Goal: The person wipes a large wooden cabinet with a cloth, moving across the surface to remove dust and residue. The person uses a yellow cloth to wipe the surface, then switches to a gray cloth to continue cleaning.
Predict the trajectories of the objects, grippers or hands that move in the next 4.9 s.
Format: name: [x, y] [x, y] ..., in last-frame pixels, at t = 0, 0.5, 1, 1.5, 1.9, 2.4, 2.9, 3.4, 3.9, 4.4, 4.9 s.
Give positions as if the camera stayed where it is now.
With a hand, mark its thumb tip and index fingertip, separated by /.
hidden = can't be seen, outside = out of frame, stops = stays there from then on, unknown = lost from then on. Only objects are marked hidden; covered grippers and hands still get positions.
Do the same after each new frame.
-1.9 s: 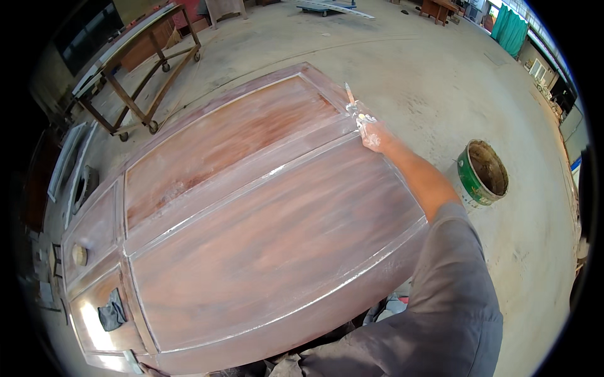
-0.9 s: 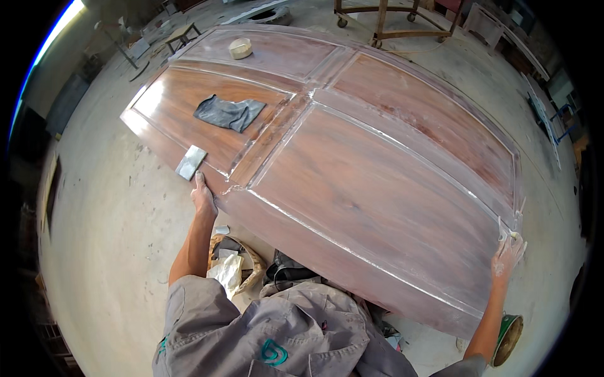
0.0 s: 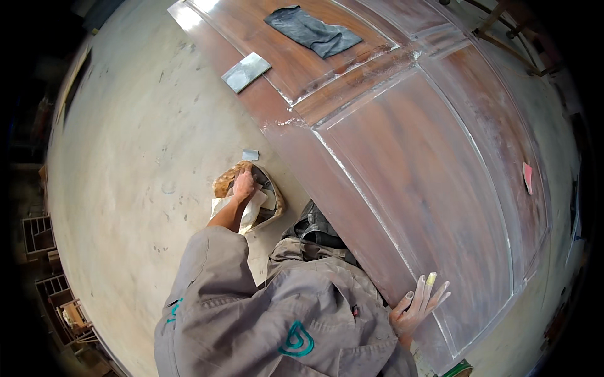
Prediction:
gray scouring pad: [257, 176] [244, 179] [249, 122] [467, 319] [431, 326] [434, 323] [448, 353] [456, 346] [487, 312] [506, 278] [508, 286]
left hand: [255, 178]/[251, 168] [240, 186]/[235, 177] [238, 140]/[235, 122] [430, 170]/[436, 157] [353, 45]/[347, 35] [351, 44]/[345, 35] [348, 46]/[342, 38] [349, 48]/[343, 41] [350, 51]/[344, 44] [355, 53]/[350, 46] [359, 56]/[356, 51]
right hand: [414, 295]/[425, 277] [411, 296]/[418, 279] [420, 294]/[434, 269] [462, 324]/[468, 317] [421, 338]/[441, 331] [420, 334]/[442, 327] [442, 349]/[456, 346] [460, 341]/[467, 340] [487, 311]/[491, 310] [500, 282]/[506, 279] [502, 275]/[507, 272]

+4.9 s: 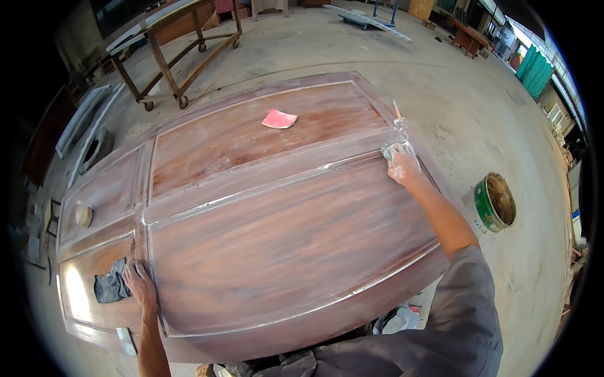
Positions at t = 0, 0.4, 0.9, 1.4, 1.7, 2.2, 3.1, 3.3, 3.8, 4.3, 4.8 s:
gray scouring pad: [391, 153] [359, 155] [385, 139] [375, 142] [308, 162] [278, 170] [215, 190] [238, 184] [176, 205] [154, 214] [169, 213]
left hand: [137, 265]/[134, 263] [140, 263]/[136, 261] [136, 266]/[132, 263] [138, 268]/[133, 266] [140, 268]/[134, 265] [146, 269]/[134, 266] [153, 264]/[138, 261] stops
right hand: [374, 164]/[374, 155] [363, 163]/[362, 150] [377, 149]/[380, 143] [376, 152]/[375, 141] [313, 173]/[315, 154] [281, 183]/[282, 163] [223, 204]/[216, 184] [233, 203]/[227, 181] [178, 219]/[173, 199] [163, 224]/[157, 206] [167, 228]/[161, 208]

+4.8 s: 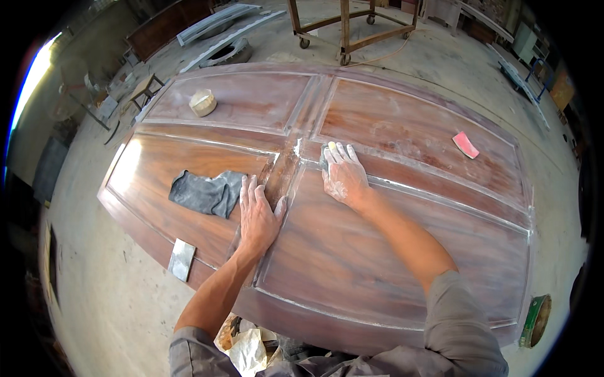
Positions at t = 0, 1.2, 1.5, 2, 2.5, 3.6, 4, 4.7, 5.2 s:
gray scouring pad: [329, 158] [392, 187] [475, 214] [358, 177] [309, 180] [280, 282] [266, 278] [439, 327] [441, 332]
right hand: [318, 170]/[321, 147] [400, 206]/[401, 188] [476, 223]/[477, 212] [362, 190]/[356, 175] [317, 191]/[305, 180] [292, 303]/[278, 286] [283, 293]/[270, 280] [434, 344]/[430, 329] [433, 347]/[441, 331]

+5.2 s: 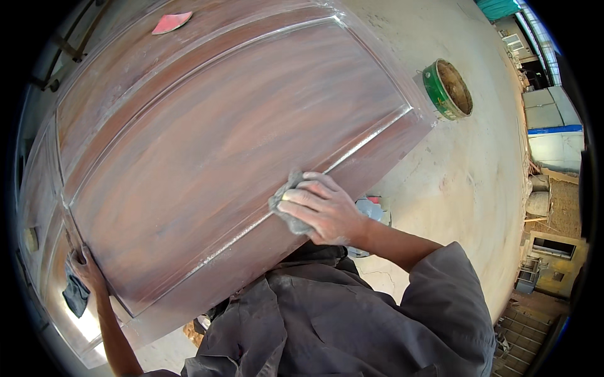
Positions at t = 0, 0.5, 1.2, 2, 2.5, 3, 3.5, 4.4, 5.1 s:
gray scouring pad: [292, 203] [392, 141] [390, 139] [334, 154] [382, 94] [367, 79] [286, 91] [305, 42] [253, 63]
right hand: [305, 221]/[286, 204] [387, 156]/[388, 136] [387, 152]/[390, 128] [336, 163]/[342, 131] [366, 111]/[373, 89] [352, 89]/[361, 71] [285, 98]/[291, 71] [297, 52]/[300, 35] [246, 72]/[258, 44]

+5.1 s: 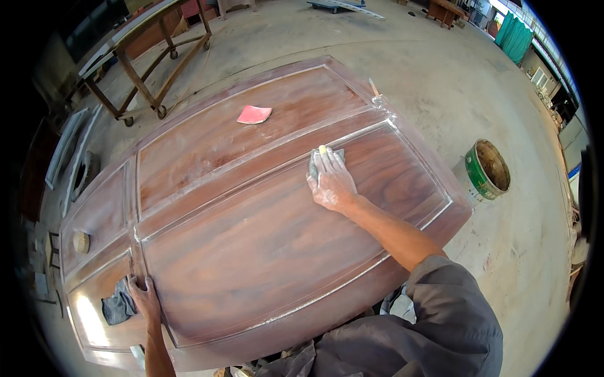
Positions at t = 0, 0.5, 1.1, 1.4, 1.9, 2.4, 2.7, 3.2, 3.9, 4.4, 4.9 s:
gray scouring pad: [324, 164] [318, 167] [294, 174] [290, 183] [274, 203] [295, 206] [367, 196] [336, 232] [428, 202] [421, 179] [361, 172]
right hand: [318, 172]/[328, 147] [285, 146]/[291, 124] [257, 171]/[260, 145] [257, 177]/[265, 149] [241, 207]/[244, 175] [260, 213]/[265, 181] [323, 189]/[336, 162] [300, 233]/[310, 200] [402, 187]/[409, 164] [388, 170]/[397, 150] [328, 167]/[335, 142]

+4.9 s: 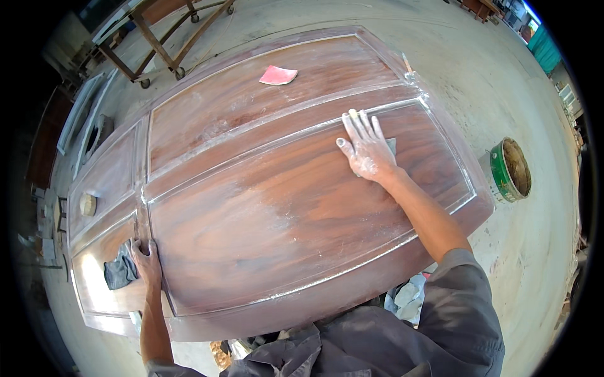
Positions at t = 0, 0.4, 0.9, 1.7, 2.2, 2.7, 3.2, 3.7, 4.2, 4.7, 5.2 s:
gray scouring pad: [385, 149] [323, 149] [218, 191] [244, 173] [174, 194] [175, 196] [185, 201] [247, 197] [259, 197] [190, 240] [171, 260]
left hand: [151, 243]/[139, 241] [154, 246]/[141, 245] [150, 243]/[137, 238] [247, 191]/[221, 177] [187, 196]/[164, 195] [191, 189]/[168, 192] [197, 201]/[173, 202] [254, 212]/[219, 206] [280, 216]/[242, 205] [210, 245]/[182, 243] [193, 263]/[168, 264]
right hand: [353, 138]/[362, 113] [269, 156]/[273, 126] [337, 103]/[335, 90] [460, 131]/[461, 135] [461, 130]/[463, 132] [461, 132]/[463, 134] [462, 130]/[462, 131] [458, 132]/[460, 130] [461, 128]/[463, 132] [460, 128]/[461, 127] [460, 129]/[460, 127]

